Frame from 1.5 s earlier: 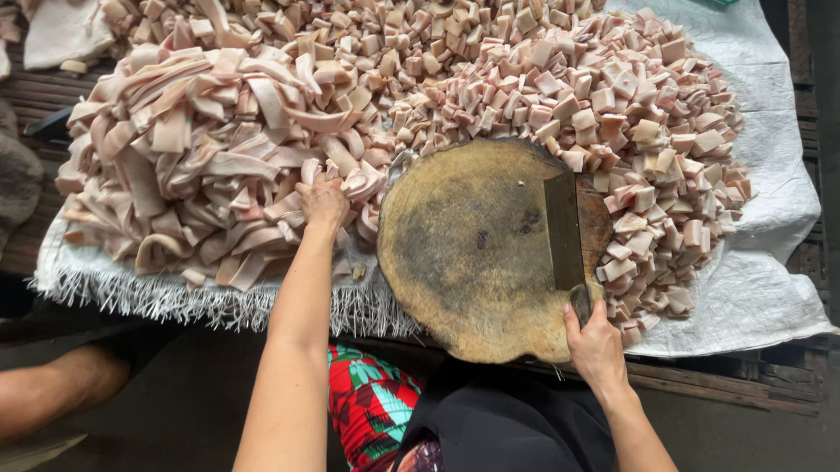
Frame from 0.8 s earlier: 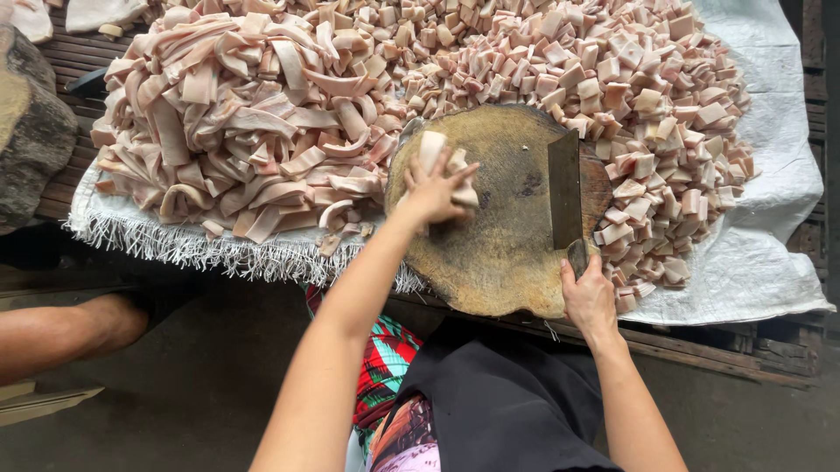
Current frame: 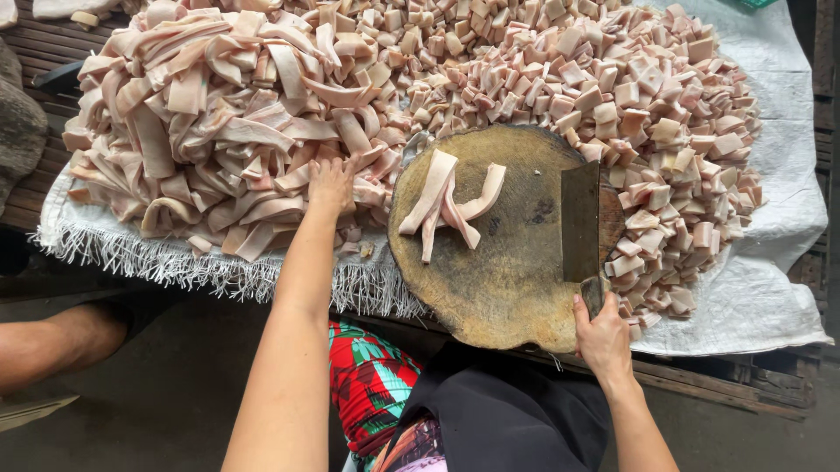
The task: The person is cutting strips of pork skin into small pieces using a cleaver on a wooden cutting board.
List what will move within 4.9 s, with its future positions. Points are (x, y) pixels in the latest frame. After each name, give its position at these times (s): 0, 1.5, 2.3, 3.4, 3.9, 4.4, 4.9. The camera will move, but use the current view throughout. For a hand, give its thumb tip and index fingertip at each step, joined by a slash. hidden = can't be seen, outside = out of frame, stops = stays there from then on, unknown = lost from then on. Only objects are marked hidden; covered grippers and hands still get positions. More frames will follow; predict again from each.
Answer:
metal cleaver: (581, 236) (566, 235) (608, 254) (630, 254) (573, 256) (583, 251) (563, 253)
large bunch of pork skin strips: (354, 177) (432, 181) (444, 202) (455, 208) stops
left hand: (348, 196)/(356, 155) (435, 179)/(425, 157) (423, 201)/(421, 193) (502, 268)/(501, 255) (496, 271)/(494, 259) (498, 270)/(497, 257) (510, 269)/(511, 258)
right hand: (576, 296)/(591, 300) (562, 298)/(585, 294) (605, 322)/(615, 313) (616, 334)/(628, 329) (570, 325)/(590, 326) (580, 316)/(594, 310) (562, 319)/(583, 319)

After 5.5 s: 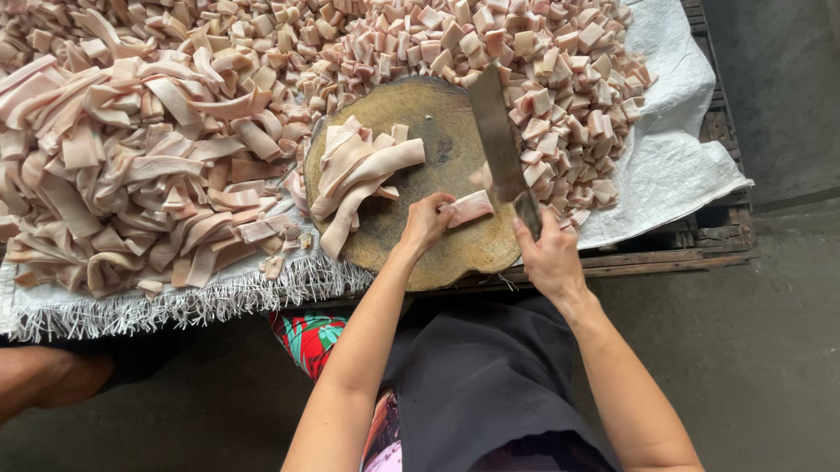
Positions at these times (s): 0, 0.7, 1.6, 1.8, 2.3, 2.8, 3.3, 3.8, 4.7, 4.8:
metal cleaver: (500, 147) (503, 180) (504, 135) (523, 126) (514, 178) (502, 161) (508, 188) (506, 188) (508, 107) (511, 93)
long red-marked pork skin strip: hidden hidden hidden hidden hidden (389, 153) (441, 208) (444, 206) stops
left hand: (452, 210)/(451, 198) (449, 205)/(447, 198) (460, 209)/(457, 199) (471, 216)/(426, 179) (457, 130)/(467, 112) (381, 164)/(372, 158) (450, 180)/(443, 180) (418, 214)/(416, 210) (424, 208)/(415, 202) (428, 209)/(420, 206)
right hand: (513, 220)/(521, 229) (517, 240)/(523, 242) (511, 211)/(518, 220) (529, 212)/(533, 219) (525, 249)/(532, 252) (516, 224)/(528, 225) (521, 247)/(538, 244) (520, 245)/(533, 240) (525, 206)/(535, 210) (518, 203)/(529, 205)

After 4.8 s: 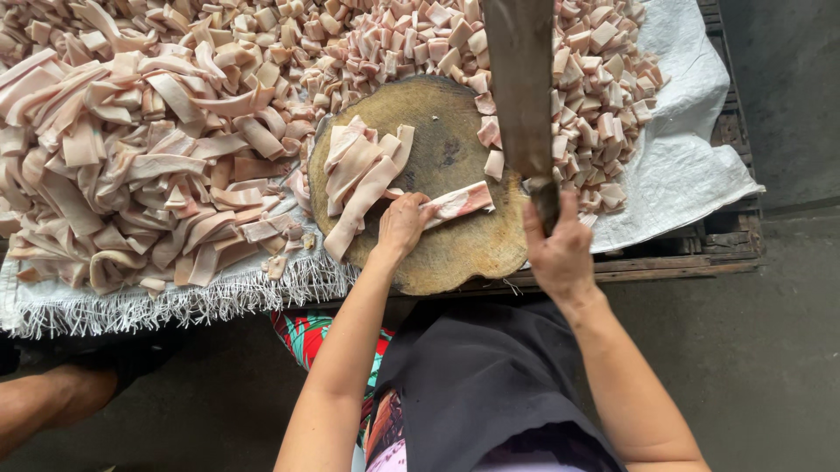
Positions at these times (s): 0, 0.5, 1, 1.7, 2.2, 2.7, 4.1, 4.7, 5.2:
metal cleaver: (525, 94) (520, 119) (503, 170) (494, 176) (493, 164) (524, 93) (470, 172) (471, 194) (501, 192)
long red-marked pork skin strip: (454, 203) (457, 205) (462, 208) (451, 210) (471, 204) (469, 203) (471, 203) (458, 202) hidden
left hand: (435, 209)/(428, 205) (447, 207)/(436, 202) (455, 207)/(445, 202) (429, 227)/(422, 208) (448, 213)/(438, 207) (452, 208)/(444, 201) (460, 203)/(455, 200) (378, 217)/(359, 192) (350, 193)/(354, 194)
right hand: (528, 206)/(539, 208) (532, 213)/(543, 218) (524, 233)/(533, 239) (514, 236)/(520, 240) (507, 235)/(519, 237) (527, 212)/(536, 220) (489, 238)/(507, 238) (498, 263)/(511, 261) (520, 250)/(536, 250)

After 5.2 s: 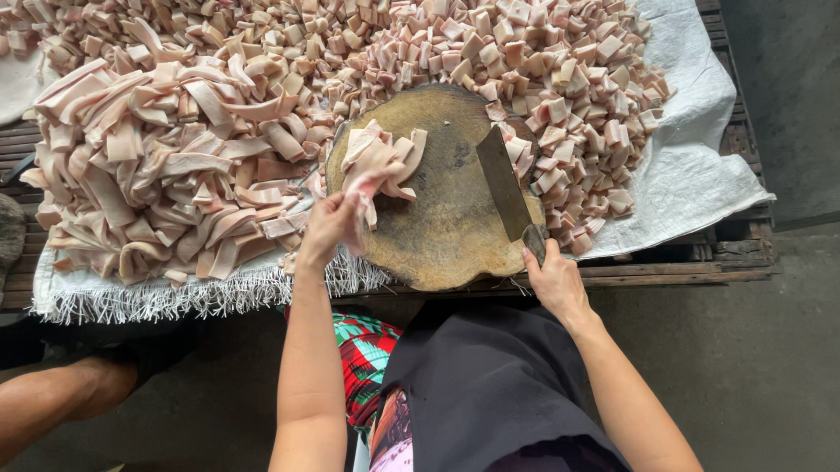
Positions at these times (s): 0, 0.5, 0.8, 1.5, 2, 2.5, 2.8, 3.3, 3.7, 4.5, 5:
metal cleaver: (507, 193) (510, 189) (504, 159) (503, 126) (499, 171) (472, 194) (515, 179) (480, 191) (522, 125) (479, 189) (529, 119)
long pale pork skin strip: (360, 197) (442, 213) (445, 209) (454, 206) (455, 210) (457, 214) (470, 215) (456, 218) (459, 213) (437, 217) (463, 215)
left hand: (361, 193)/(365, 195) (441, 217)/(429, 214) (430, 211)/(421, 209) (439, 210)/(435, 205) (445, 211)/(442, 206) (446, 213)/(443, 207) (468, 211)/(472, 203) (431, 230)/(422, 219) (431, 220)/(426, 214) (411, 220)/(408, 214) (440, 218)/(437, 213)
right hand: (525, 249)/(541, 250) (525, 247)/(540, 248) (521, 232)/(532, 230) (521, 219)/(535, 219) (520, 235)/(530, 244) (495, 254)/(516, 251) (532, 241)/(537, 247) (497, 248)/(516, 248) (534, 213)/(549, 221) (500, 247)/(520, 248) (538, 222)/(550, 222)

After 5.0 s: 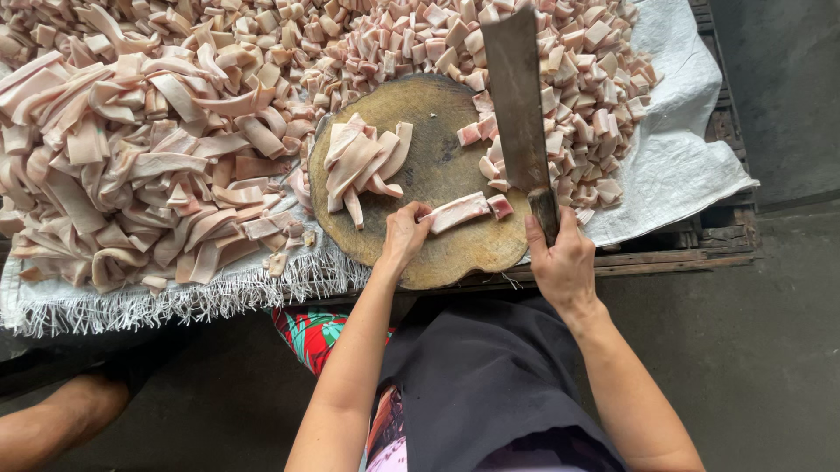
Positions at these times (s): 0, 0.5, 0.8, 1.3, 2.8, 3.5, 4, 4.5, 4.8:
metal cleaver: (520, 115) (494, 169) (485, 139) (499, 118) (558, 148) (522, 168) (509, 172) stops
left hand: (431, 216)/(427, 210) (427, 218)/(425, 214) (440, 208)/(437, 205) (443, 208)/(445, 202) (517, 107)/(531, 54) (462, 81)/(482, 57) (412, 203)/(393, 184) (348, 162)/(342, 160) (335, 114)/(330, 107)
right hand: (531, 220)/(542, 219) (515, 231)/(526, 235) (503, 233)/(514, 234) (519, 225)/(530, 220) (555, 210)/(560, 218) (538, 230)/(547, 231) (517, 227)/(536, 228) (518, 230)/(538, 230) (517, 230)/(540, 223)

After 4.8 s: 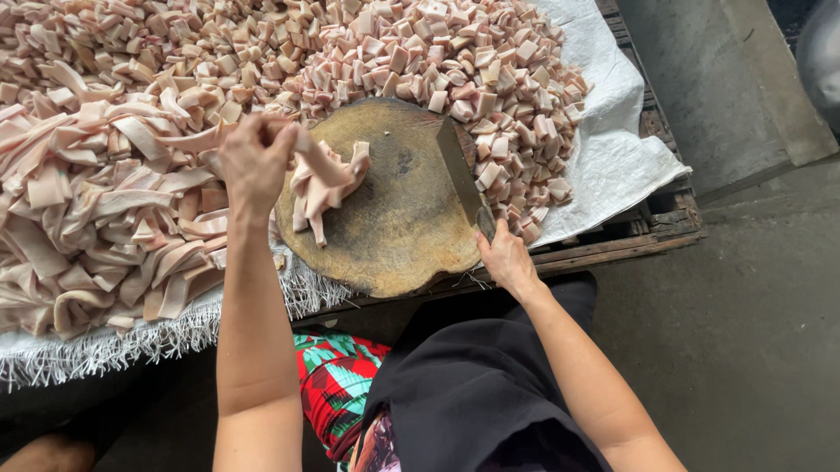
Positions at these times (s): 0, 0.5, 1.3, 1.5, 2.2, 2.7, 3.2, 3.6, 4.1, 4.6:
metal cleaver: (462, 178) (466, 183) (452, 148) (451, 178) (450, 184) (441, 186) (453, 123) (449, 190) (441, 231) (460, 186)
narrow pink-streaked pork skin strip: (310, 151) (425, 213) (433, 204) (422, 208) (420, 212) (434, 211) (430, 207) (423, 213) (424, 200) hidden
wide folded pork skin strip: hidden hidden (364, 181) (364, 181) (364, 181) (364, 181) (364, 181) (364, 181) (367, 170) (411, 207)
left hand: (287, 130)/(282, 124) (403, 173)/(395, 159) (404, 216)/(399, 208) (400, 216)/(395, 208) (405, 212)/(401, 206) (419, 211)/(414, 209) (419, 209)/(412, 202) (416, 209)/(411, 201) (360, 191)/(348, 169) (404, 208)/(395, 202)
right hand: (476, 230)/(498, 222) (483, 234)/(500, 230) (475, 222)/(490, 222) (478, 232)/(493, 229) (474, 238)/(489, 238) (457, 239)/(479, 234) (474, 225)/(488, 226) (473, 250)/(483, 255) (481, 282)/(494, 281) (478, 241)/(491, 243)

